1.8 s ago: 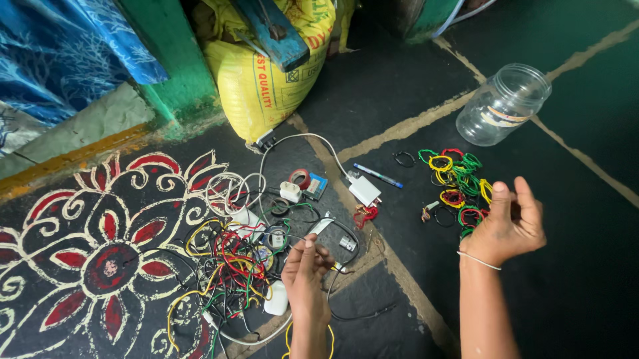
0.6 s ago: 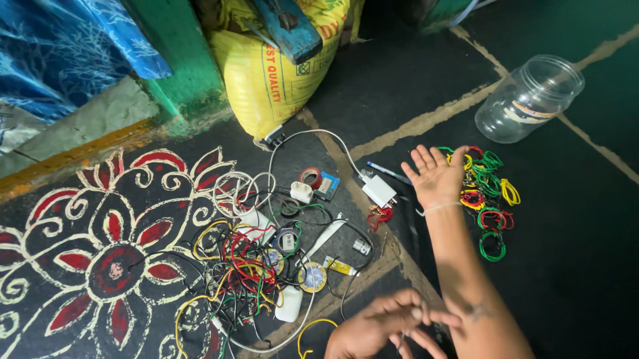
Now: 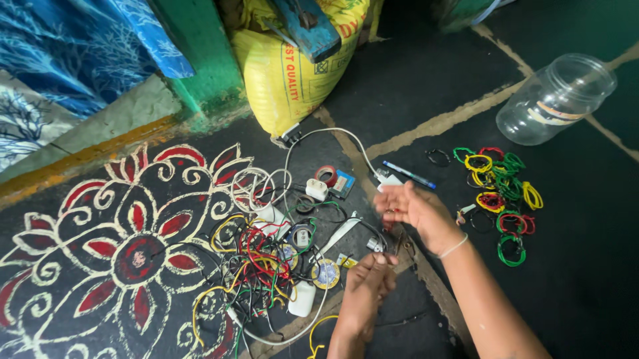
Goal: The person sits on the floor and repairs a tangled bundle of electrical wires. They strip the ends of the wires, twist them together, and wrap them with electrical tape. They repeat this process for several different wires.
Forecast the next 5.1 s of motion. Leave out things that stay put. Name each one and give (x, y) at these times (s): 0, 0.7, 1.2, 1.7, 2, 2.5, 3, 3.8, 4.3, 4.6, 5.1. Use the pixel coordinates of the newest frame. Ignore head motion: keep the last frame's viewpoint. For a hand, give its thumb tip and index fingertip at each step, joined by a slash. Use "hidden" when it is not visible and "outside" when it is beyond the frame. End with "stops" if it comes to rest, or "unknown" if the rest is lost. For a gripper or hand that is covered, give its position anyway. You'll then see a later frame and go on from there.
thin black wire: (391, 239) (393, 241) (410, 245) (360, 250) (335, 263) (351, 254) (348, 244) (356, 244) (346, 249) (350, 252) (359, 255)
left hand: (383, 257)/(396, 263) (376, 273)/(371, 289) (415, 284)/(415, 307) (328, 254)/(344, 257) (307, 258)/(316, 250) (337, 258)/(347, 253) (322, 257)/(333, 254) (330, 258)/(343, 255) (324, 260)/(335, 257) (335, 258)/(348, 256) (361, 261)/(373, 263)
right hand: (411, 185)/(385, 190) (427, 188)/(411, 184) (409, 193)/(411, 193) (381, 223)/(369, 214) (353, 262)/(341, 259) (376, 224)/(372, 227) (380, 216)/(371, 209) (371, 236)/(372, 230) (369, 237)/(358, 236) (374, 224)/(365, 231) (367, 223)/(364, 230)

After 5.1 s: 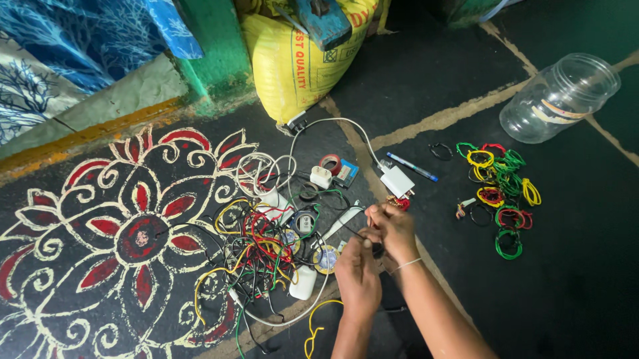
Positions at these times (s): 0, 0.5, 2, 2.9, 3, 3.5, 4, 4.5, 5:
thin black wire: (363, 236) (389, 238) (433, 225) (378, 247) (385, 253) (391, 258) (377, 243) (377, 248) (390, 255)
left hand: (367, 240)/(378, 242) (344, 238)/(364, 252) (406, 264)/(415, 274) (376, 242)/(387, 248) (381, 245)/(391, 254) (374, 261)/(376, 277) (363, 243)/(366, 263) (372, 248)/(373, 240) (380, 254)/(381, 253)
right hand: (371, 206)/(368, 214) (433, 200)/(427, 204) (468, 164)/(462, 165) (387, 243)/(388, 252) (394, 234)/(394, 241) (397, 227)/(395, 233) (390, 241)/(379, 238) (390, 240)/(388, 233) (409, 259)/(395, 260)

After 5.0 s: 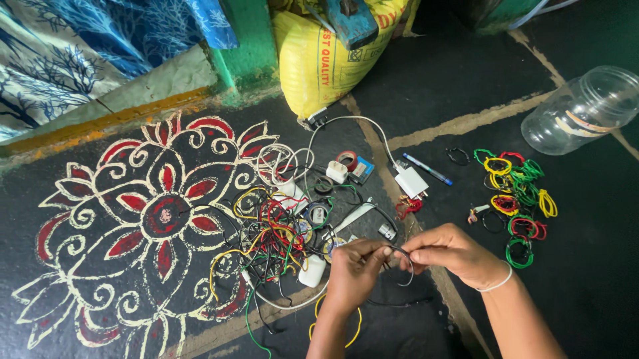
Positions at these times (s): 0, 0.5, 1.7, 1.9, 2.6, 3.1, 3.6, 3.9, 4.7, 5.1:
thin black wire: (397, 251) (400, 247) (378, 241) (377, 242) (379, 241) (390, 245) (388, 249) (387, 247) (385, 237) (376, 239)
left hand: (387, 249)/(389, 248) (389, 248)/(390, 247) (369, 244)/(370, 241) (369, 243)/(370, 241) (372, 242)/(372, 241) (376, 236)/(378, 228) (376, 238)/(377, 229) (376, 239)/(377, 232) (375, 238)/(375, 228) (364, 234)/(366, 227)
right hand: (416, 256)/(402, 257) (395, 239)/(398, 243) (385, 237)/(386, 228) (383, 239)/(385, 227) (391, 240)/(385, 221) (396, 232)/(394, 241) (398, 253)/(385, 245) (393, 250)/(387, 249) (389, 220)/(388, 218) (373, 240)/(379, 235)

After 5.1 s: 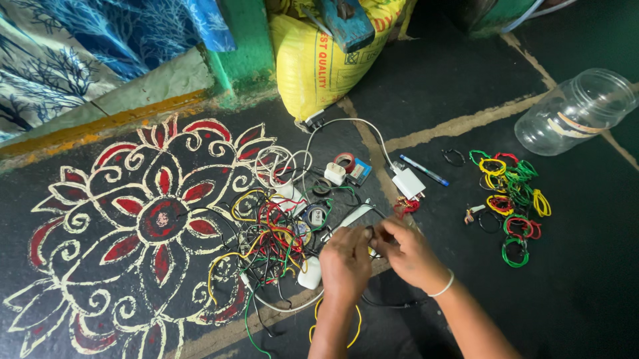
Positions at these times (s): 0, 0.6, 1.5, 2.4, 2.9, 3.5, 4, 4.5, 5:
thin black wire: (373, 239) (365, 235) (369, 239) (375, 249) (399, 238) (383, 235) (380, 247) (411, 236) (369, 239)
left hand: (362, 234)/(363, 227) (354, 231)/(354, 224) (358, 231)/(359, 225) (375, 241)/(367, 248) (389, 239)/(402, 249) (386, 239)/(385, 234) (391, 253)/(387, 257) (404, 244)/(414, 249) (372, 234)/(368, 233)
right hand: (370, 240)/(376, 235) (369, 248)/(372, 239) (383, 227)/(370, 232) (384, 247)/(379, 239) (397, 223)/(391, 227) (391, 229)/(387, 227) (390, 243)/(386, 237) (410, 217)/(402, 219) (391, 236)/(390, 229)

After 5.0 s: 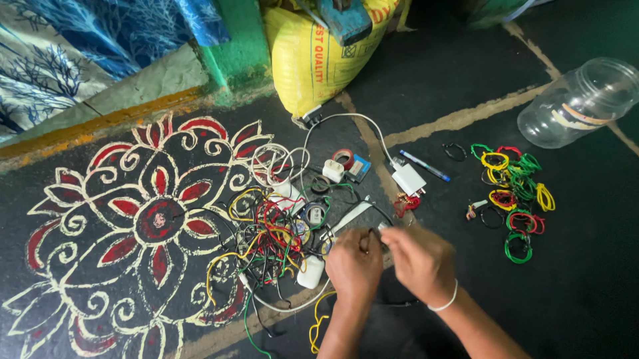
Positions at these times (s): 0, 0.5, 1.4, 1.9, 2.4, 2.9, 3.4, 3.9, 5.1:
thin black wire: (367, 240) (370, 243) (382, 237) (387, 239) (515, 164) hidden hidden hidden hidden
long thin black wire: hidden hidden hidden hidden hidden hidden (317, 205) (365, 175) (428, 210)
left hand: (371, 235)/(367, 234) (375, 232)/(369, 240) (378, 236)/(383, 225) (378, 242)/(376, 227) (375, 241)/(373, 232) (360, 219)/(357, 203) (347, 204)/(335, 194) (354, 176)/(362, 167) (426, 214)/(431, 224)
right hand: (390, 237)/(388, 230) (410, 221)/(400, 232) (393, 238)/(387, 221) (393, 232)/(388, 221) (523, 169)/(512, 160) (465, 186)/(460, 178) (391, 216)/(387, 215) (390, 191)/(385, 192) (447, 202)/(444, 202)

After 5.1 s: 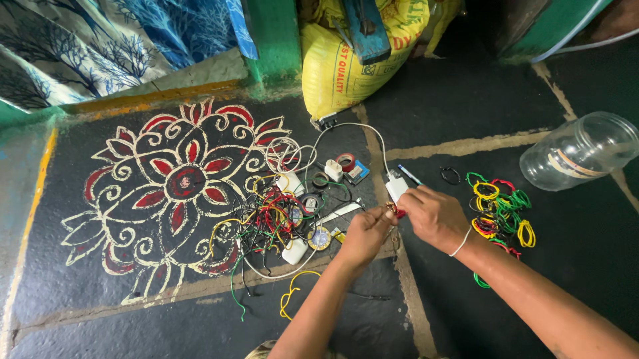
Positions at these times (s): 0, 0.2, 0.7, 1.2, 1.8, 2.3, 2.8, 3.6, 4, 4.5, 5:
long thin black wire: (391, 210) (395, 208) (390, 207) (425, 181) (428, 180) (382, 196) (389, 201) (399, 204) (403, 202) (400, 199) (413, 198)
left hand: (390, 214)/(394, 224) (389, 215)/(391, 220) (395, 216)/(393, 215) (362, 212)/(357, 212) (318, 191)/(313, 198) (378, 203)/(371, 204) (377, 213)/(374, 191) (386, 213)/(387, 202) (387, 214)/(397, 198) (383, 207)/(384, 197) (408, 220)/(413, 232)
right hand: (406, 206)/(404, 206) (406, 194)/(400, 200) (396, 204)/(399, 217) (502, 148)/(499, 157) (559, 163)/(558, 165) (432, 173)/(428, 162) (407, 202)/(401, 204) (409, 215)/(402, 212) (411, 216)/(407, 217) (416, 203)/(415, 201) (425, 186)/(425, 185)

